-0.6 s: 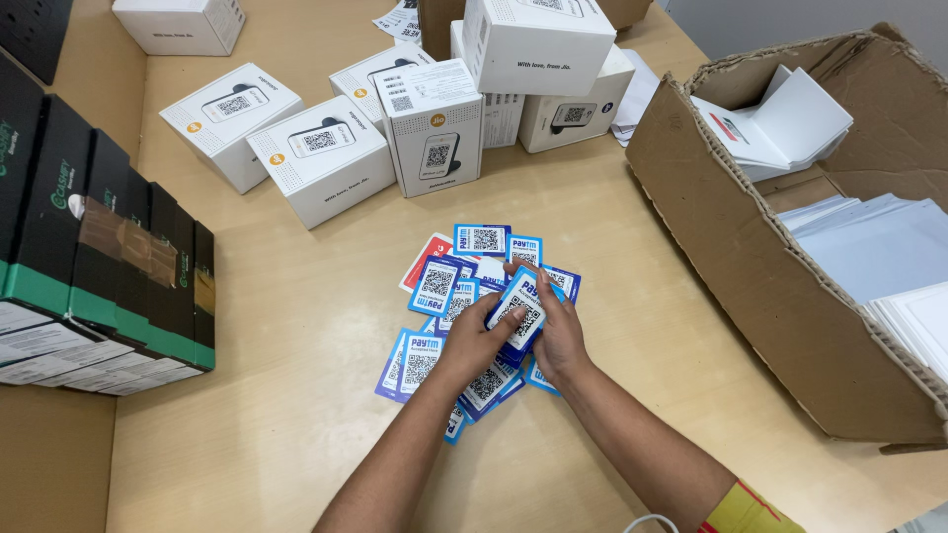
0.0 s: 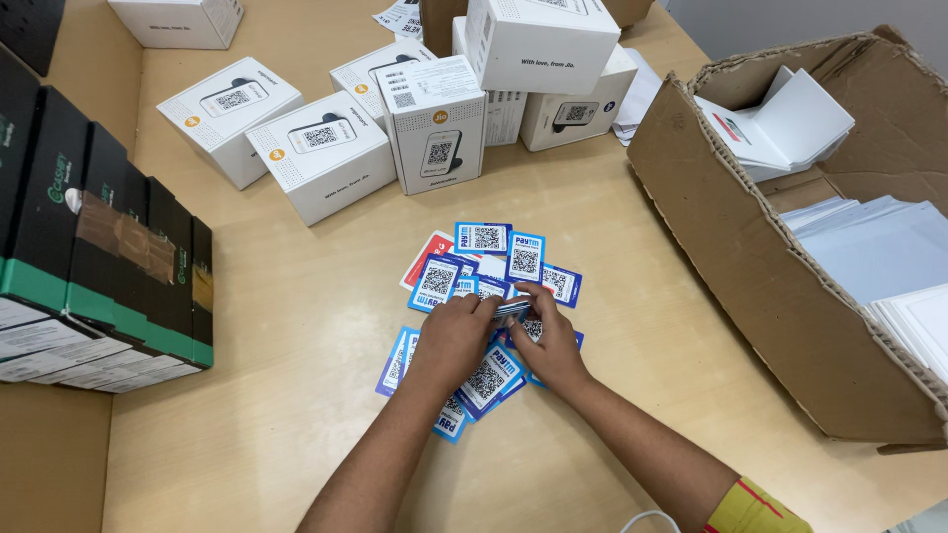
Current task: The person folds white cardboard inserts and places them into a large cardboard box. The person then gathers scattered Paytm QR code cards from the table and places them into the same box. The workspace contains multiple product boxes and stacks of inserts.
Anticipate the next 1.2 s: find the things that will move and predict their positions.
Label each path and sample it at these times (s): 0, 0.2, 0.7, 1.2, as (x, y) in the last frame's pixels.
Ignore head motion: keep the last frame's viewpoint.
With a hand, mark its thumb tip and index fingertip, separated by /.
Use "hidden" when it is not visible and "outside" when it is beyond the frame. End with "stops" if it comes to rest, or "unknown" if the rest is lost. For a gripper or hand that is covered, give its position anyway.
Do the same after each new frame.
stack of Paytm QR cards: (511, 306) (501, 314) (489, 342) (494, 348)
blue Paytm QR card: (436, 284) (436, 284) (446, 279) (452, 314)
left hand: (486, 325)/(494, 302) (492, 329)/(495, 300) (469, 281)/(429, 275) (474, 284)/(427, 260)
right hand: (509, 325)/(512, 292) (502, 327)/(500, 292) (507, 337)/(499, 319) (510, 342)/(501, 325)

